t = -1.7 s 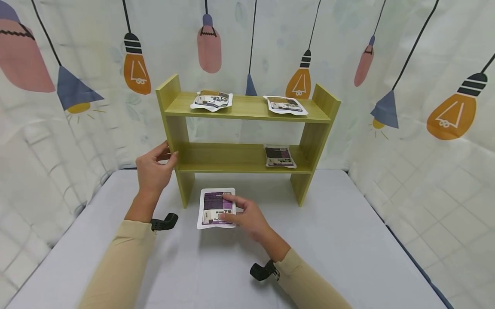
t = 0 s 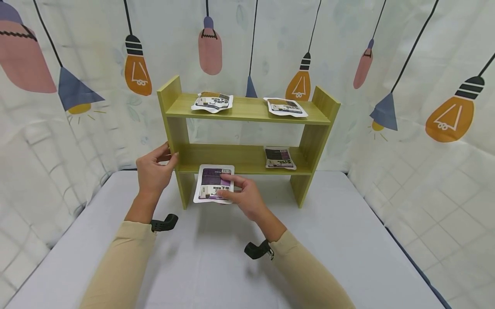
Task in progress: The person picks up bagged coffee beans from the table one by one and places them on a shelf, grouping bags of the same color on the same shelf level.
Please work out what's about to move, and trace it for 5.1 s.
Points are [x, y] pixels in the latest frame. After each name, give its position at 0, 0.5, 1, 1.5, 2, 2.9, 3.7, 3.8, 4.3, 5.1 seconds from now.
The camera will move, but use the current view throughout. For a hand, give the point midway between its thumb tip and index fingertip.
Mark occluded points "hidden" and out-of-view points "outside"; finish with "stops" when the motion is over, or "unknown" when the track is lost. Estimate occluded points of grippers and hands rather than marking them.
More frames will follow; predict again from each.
purple and white coffee bag: [214, 184] [214, 181] [214, 178] [213, 175] [213, 172] [215, 168] [215, 165] [215, 164] [215, 163] [214, 160]
right hand: [210, 186] [209, 186] [208, 184] [208, 182] [208, 179] [208, 175] [209, 172] stops

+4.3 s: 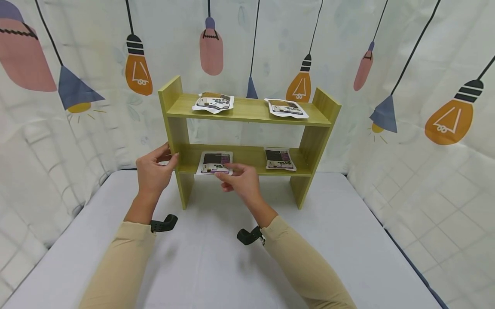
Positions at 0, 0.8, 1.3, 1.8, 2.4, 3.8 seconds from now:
left hand: [165, 146] [165, 146] [165, 147] [165, 147] [165, 147] [159, 160]
right hand: [210, 170] [210, 169] [207, 170] [206, 170] [205, 169] [250, 182]

